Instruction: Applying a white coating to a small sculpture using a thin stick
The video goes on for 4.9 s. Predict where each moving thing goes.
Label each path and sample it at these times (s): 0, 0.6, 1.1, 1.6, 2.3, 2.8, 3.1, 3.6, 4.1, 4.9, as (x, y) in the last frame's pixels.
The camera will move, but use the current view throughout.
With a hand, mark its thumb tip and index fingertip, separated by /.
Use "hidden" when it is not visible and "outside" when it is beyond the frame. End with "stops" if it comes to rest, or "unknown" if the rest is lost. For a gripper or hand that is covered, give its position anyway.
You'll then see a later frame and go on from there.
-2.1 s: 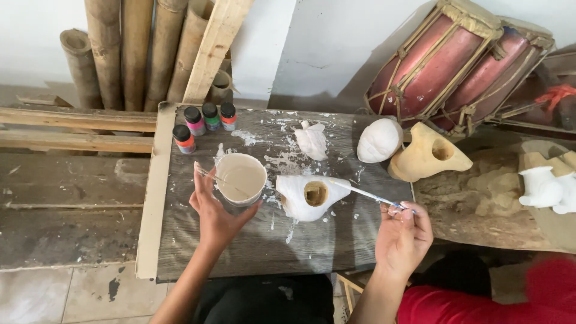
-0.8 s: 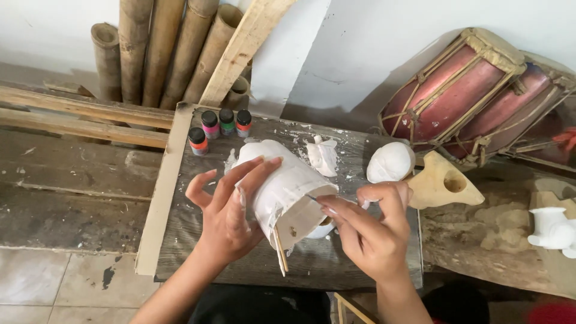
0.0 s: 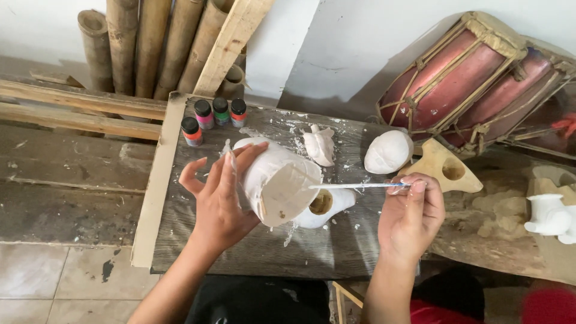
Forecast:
white cup of coating with stirrer: (279, 184) (243, 177) (245, 182) stops
thin white and blue brush stick: (358, 185) (353, 184) (347, 188) (345, 187) (345, 197) (348, 197) (346, 205) (347, 200) (339, 192) (343, 197)
left hand: (265, 187)/(233, 155) (255, 199)/(187, 150) (253, 203)/(197, 157) (256, 205)/(207, 166) (257, 205)/(206, 169) (260, 207)/(208, 171) (257, 209)/(205, 169) (258, 207)/(211, 171) (257, 209)/(205, 167) (258, 216)/(197, 183)
right hand: (421, 184)/(408, 185) (404, 183)/(393, 184) (396, 187)/(387, 187) (394, 188)/(385, 189) (396, 198)/(388, 201) (398, 199)/(390, 200) (393, 202)/(385, 205) (394, 199)/(383, 200) (390, 194)/(381, 194) (393, 192)/(383, 193)

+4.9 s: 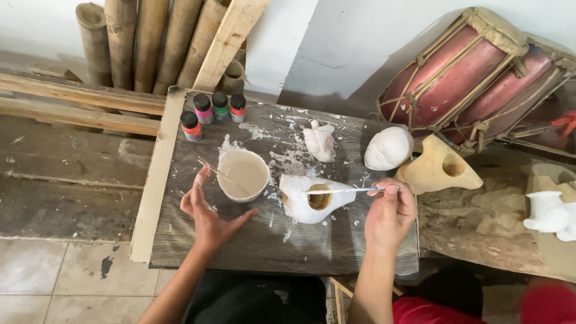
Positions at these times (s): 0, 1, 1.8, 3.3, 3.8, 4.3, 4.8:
thin white and blue brush stick: (343, 191) (355, 193) (325, 196) (330, 202) (331, 203) (325, 211) (322, 211)
right hand: (393, 186)/(383, 187) (403, 215)/(395, 211) (370, 218)/(363, 212) (372, 234)/(366, 226) (372, 235)/(367, 229) (367, 239)/(361, 233) (364, 237)/(356, 231)

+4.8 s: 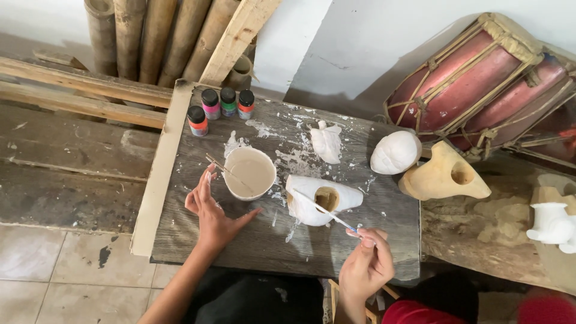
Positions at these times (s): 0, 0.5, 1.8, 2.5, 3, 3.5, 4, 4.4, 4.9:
white cup of coating with stirrer: (249, 174) (249, 174) (250, 185) (259, 208) (260, 200) (249, 194) (250, 187) (250, 186) (244, 185)
thin white and blue brush stick: (328, 212) (333, 209) (332, 221) (296, 213) (323, 207) (352, 223) (338, 238) (330, 240) (330, 245)
left hand: (261, 209)/(207, 176) (261, 209)/(207, 177) (260, 200)/(206, 163) (266, 216)/(215, 215) (267, 211)/(206, 165) (256, 215)/(198, 169) (259, 210)/(206, 165) (261, 211)/(207, 165) (259, 210)/(202, 167)
right hand: (369, 240)/(362, 234) (378, 236)/(370, 231) (381, 247)/(375, 239) (307, 215)/(299, 214) (377, 218)/(367, 216) (406, 235)/(397, 234) (383, 256)/(373, 250) (373, 263)/(365, 257) (370, 274)/(364, 270)

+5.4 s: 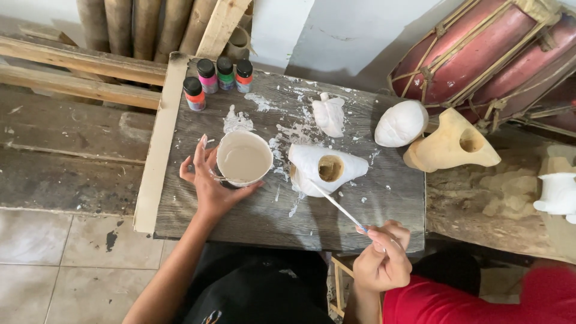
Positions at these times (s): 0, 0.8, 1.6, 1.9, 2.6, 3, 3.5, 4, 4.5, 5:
thin white and blue brush stick: (338, 206) (335, 200) (347, 196) (331, 211) (329, 211) (340, 211) (345, 202) (340, 205) (333, 206) (338, 191)
right hand: (384, 237)/(373, 234) (380, 232)/(371, 226) (400, 220)/(391, 214) (376, 230)/(368, 223) (369, 232)/(359, 231) (382, 237)/(371, 232) (391, 235)/(381, 228) (385, 231)/(375, 227) (374, 226)/(364, 225) (389, 212)/(376, 209)

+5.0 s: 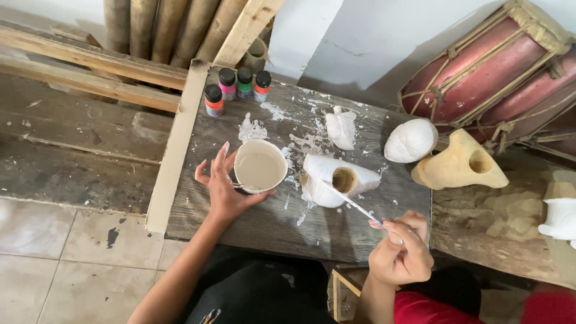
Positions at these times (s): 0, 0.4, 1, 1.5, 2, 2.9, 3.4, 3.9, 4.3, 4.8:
thin white and blue brush stick: (352, 203) (360, 210) (360, 209) (370, 192) (371, 191) (370, 178) (369, 218) (364, 209) (376, 201) (374, 205)
left hand: (273, 191)/(223, 150) (273, 191)/(224, 150) (272, 193)/(225, 152) (273, 192)/(225, 149) (272, 191)/(226, 152) (274, 193)/(226, 152) (273, 193)/(224, 146) (274, 190)/(237, 152) stops
right hand: (402, 227)/(390, 223) (411, 231)/(401, 225) (407, 221)/(398, 218) (420, 200)/(410, 200) (425, 200)/(413, 202) (418, 189)/(408, 191) (410, 224)/(402, 227) (402, 210)/(395, 211) (416, 202)/(409, 204) (416, 207)/(410, 209)

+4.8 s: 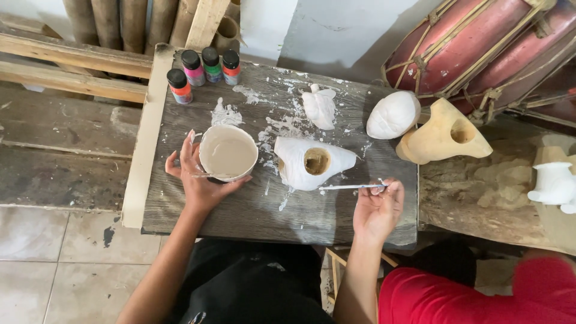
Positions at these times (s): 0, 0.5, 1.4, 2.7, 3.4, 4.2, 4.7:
thin white and blue brush stick: (353, 186) (356, 177) (358, 174) (338, 202) (332, 205) stops
left hand: (249, 179)/(208, 144) (250, 179)/(207, 144) (249, 179)/(205, 143) (248, 182)/(191, 139) stops
right hand: (395, 185)/(389, 187) (397, 172)/(389, 175) (400, 170)/(393, 172) (388, 220)/(377, 218) (378, 224)/(369, 221) (375, 220)/(367, 218) (374, 215)/(363, 214)

